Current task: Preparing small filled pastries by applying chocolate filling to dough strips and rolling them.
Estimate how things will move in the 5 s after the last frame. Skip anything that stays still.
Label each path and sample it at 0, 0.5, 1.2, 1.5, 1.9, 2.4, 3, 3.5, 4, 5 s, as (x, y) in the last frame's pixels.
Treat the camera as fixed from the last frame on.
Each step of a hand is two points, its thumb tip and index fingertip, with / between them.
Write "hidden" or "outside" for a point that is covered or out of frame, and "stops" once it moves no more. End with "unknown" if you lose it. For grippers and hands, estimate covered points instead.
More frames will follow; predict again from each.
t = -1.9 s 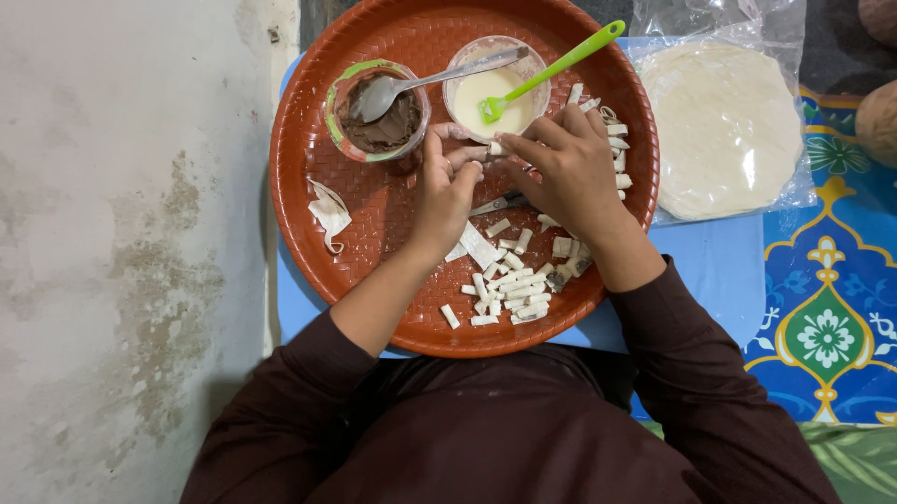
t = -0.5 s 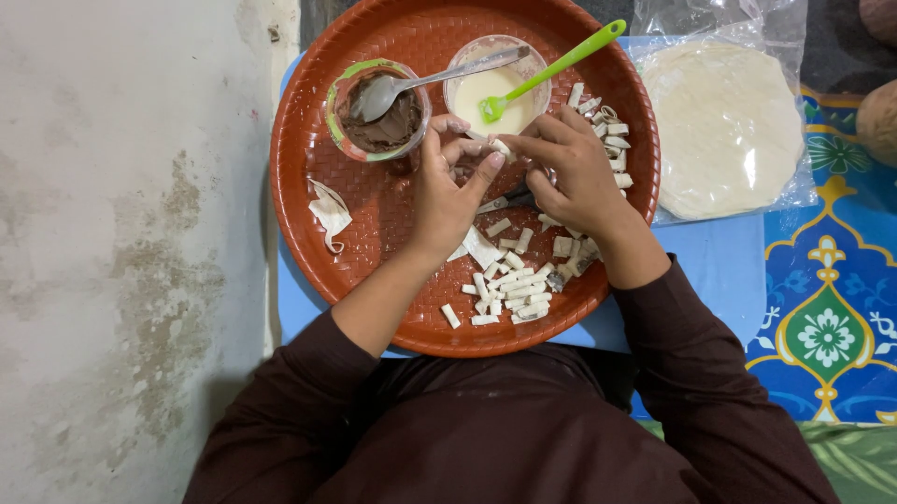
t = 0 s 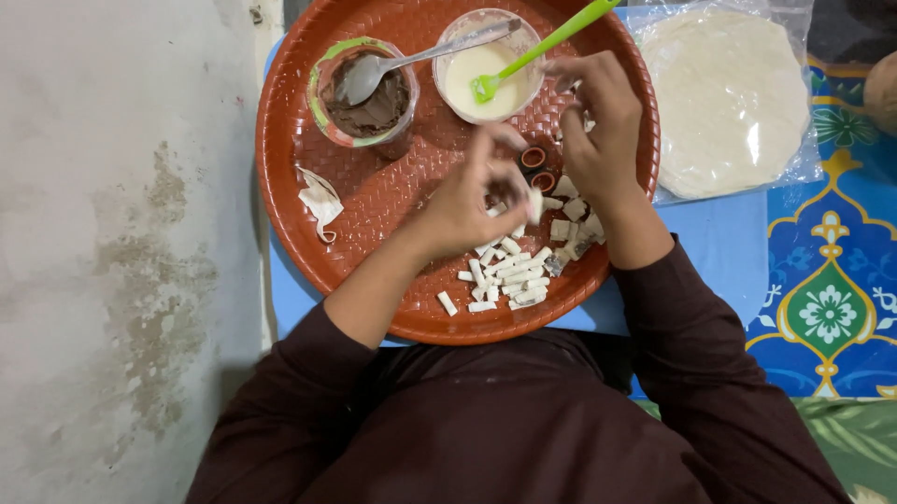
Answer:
small rolled pastry: (534, 206) (521, 264) (520, 266) (520, 266) hidden hidden hidden hidden hidden hidden
white dough strip: hidden hidden (472, 224) (491, 208) (484, 162) (487, 167) (496, 141) (490, 150) (502, 172) (500, 175)
scissors with black and orange handles: (528, 168) (528, 168) (528, 168) (528, 168) (528, 168) (528, 168) (521, 157) (592, 204) (563, 221) (559, 216)
left hand: (520, 216)/(520, 140) (515, 274)/(545, 213) (453, 241)/(461, 213) (490, 232)/(478, 206) (482, 150)/(484, 126) (483, 165)/(496, 135) (489, 191)/(491, 121) (486, 209)/(492, 93) (486, 223)/(515, 128) (485, 221)/(519, 133)
right hand: (575, 108)/(545, 71) (575, 107)/(567, 60) (578, 108)/(571, 59) (578, 107)/(572, 60) (533, 133)/(512, 128) (544, 182)/(524, 163) (535, 169)/(532, 146) (605, 228)/(582, 197) (584, 251)/(569, 236) (577, 242)/(570, 229)

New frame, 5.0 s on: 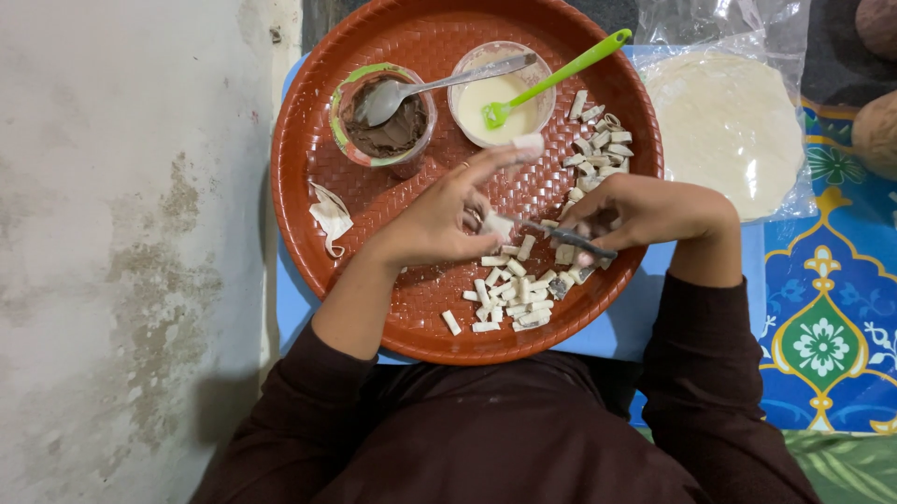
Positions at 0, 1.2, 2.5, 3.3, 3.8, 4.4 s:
white dough strip: (509, 195) (489, 192) (527, 168) (504, 191) stops
scissors with black and orange handles: (566, 237) (519, 188) (524, 175) stops
left hand: (492, 239)/(529, 156) (464, 219)/(501, 174) (499, 186)/(498, 157) (504, 185)/(508, 190) (504, 202)/(508, 195) (501, 180)/(497, 196)
right hand: (581, 262)/(573, 249) (512, 205)/(488, 170) (537, 171)/(558, 117) (542, 143)/(542, 152) (530, 153)/(535, 167) (556, 136)/(551, 172)

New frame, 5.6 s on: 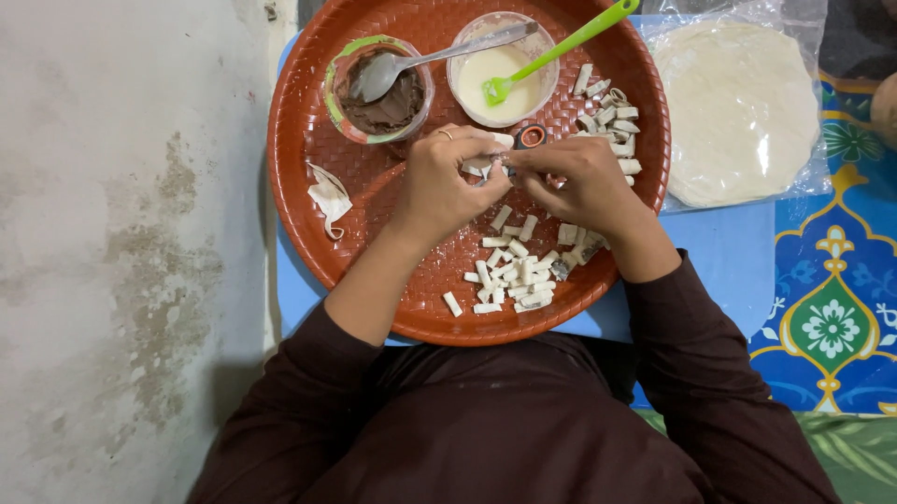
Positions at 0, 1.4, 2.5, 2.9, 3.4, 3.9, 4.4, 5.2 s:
white dough strip: (498, 146) (488, 142) (494, 143) (507, 146) (519, 140) stops
metal spoon: (436, 56) (427, 35) (444, 32) (573, 68) (589, 142) (594, 143) (615, 141) (594, 140)
left hand: (498, 166)/(502, 155) (487, 167)/(499, 152) (487, 165)/(495, 153) (486, 159)/(506, 117) (492, 166)/(512, 117) (483, 168)/(509, 121) stops
right hand: (525, 166)/(507, 167) (480, 30)/outside outside (678, 36)/(661, 44) (654, 117)/(645, 119) (659, 122)/(649, 120) (703, 125)/(694, 118) (661, 118)/(651, 118)

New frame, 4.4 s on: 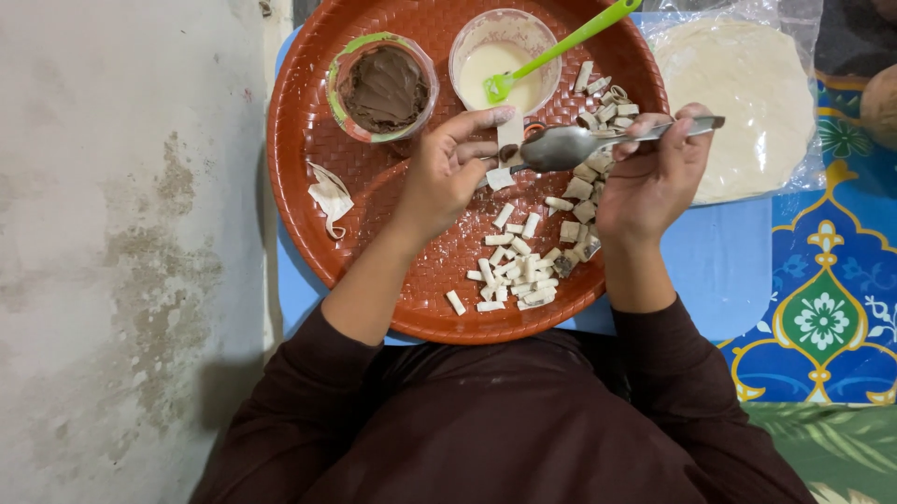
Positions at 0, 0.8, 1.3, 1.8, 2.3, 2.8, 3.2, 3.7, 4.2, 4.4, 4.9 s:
white dough strip: (510, 136) (515, 136) (518, 140) (513, 147) (513, 154) (512, 156) (508, 152) (518, 153) stops
metal spoon: (611, 139) (591, 137) (588, 140) (572, 50) (432, 45) stops
left hand: (480, 166)/(503, 119) (476, 162)/(503, 115) (473, 166)/(500, 116) (476, 171)/(512, 126) (479, 171)/(512, 131) (477, 166)/(508, 129) (470, 162)/(496, 129) (492, 154)/(514, 133) (499, 155)/(515, 140) stops
right hand: (699, 122)/(690, 115) (657, 115)/(647, 115) (644, 119)/(633, 118) (655, 32)/(663, 11) (488, 5)/outside outside (521, 171)/(524, 169) (528, 158)/(538, 155) (528, 158)/(527, 158) (529, 155)/(531, 161) (524, 163)/(526, 166)

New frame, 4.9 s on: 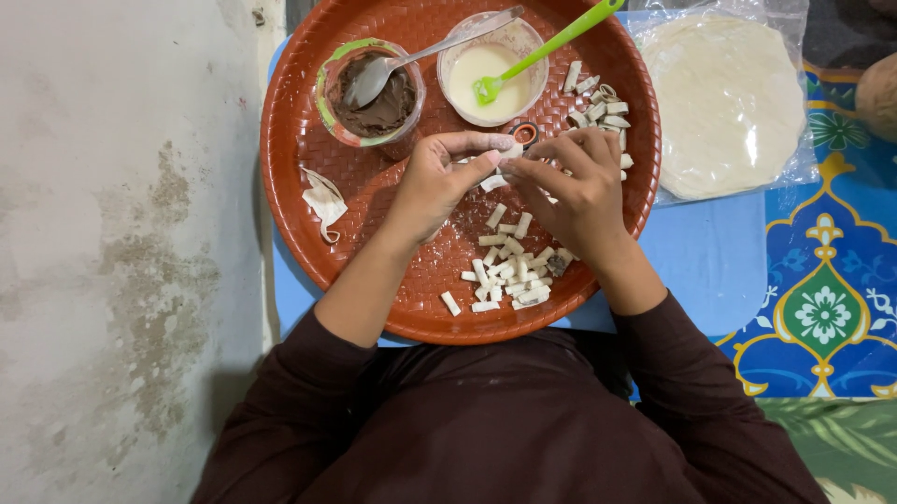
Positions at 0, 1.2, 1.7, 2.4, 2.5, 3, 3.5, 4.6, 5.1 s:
white dough strip: (509, 154) (508, 157) (505, 158) (511, 156) (505, 149) (513, 157) (505, 158) (501, 152) (491, 146)
left hand: (495, 156)/(504, 139) (487, 154)/(488, 115) (486, 156)/(490, 116) (487, 158)/(493, 115) (484, 154)/(490, 109) (490, 151)/(493, 112) (500, 153)/(493, 122) (494, 148)/(490, 125) (472, 136)/(470, 122)

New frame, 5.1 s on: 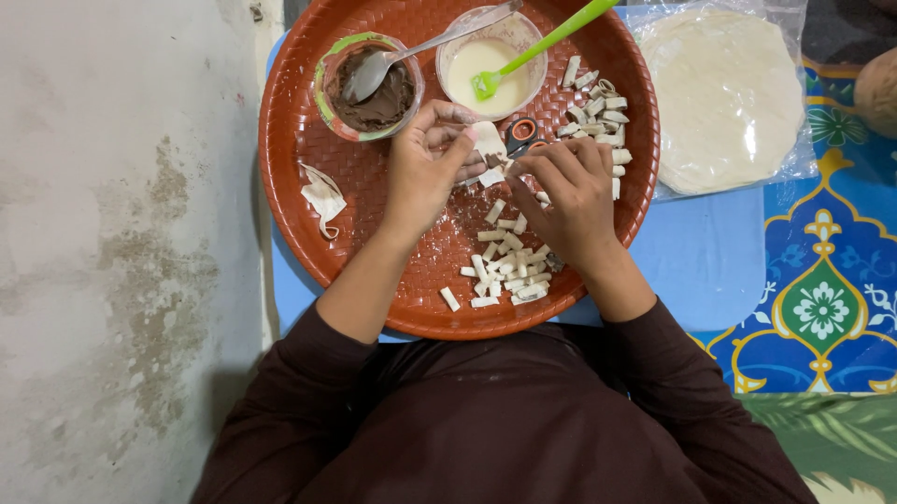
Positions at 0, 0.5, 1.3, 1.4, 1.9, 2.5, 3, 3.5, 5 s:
white dough strip: (489, 143) (486, 146) (495, 154) (497, 154) (502, 156) (510, 156) (510, 156) (507, 151) (494, 141)
left hand: (471, 133)/(468, 119) (467, 139)/(467, 125) (484, 161)/(487, 140) (485, 162)/(487, 139) (487, 159)/(494, 140) (500, 164)/(510, 142) (496, 161)/(507, 139) (499, 168)/(502, 137) (487, 157)/(478, 127)

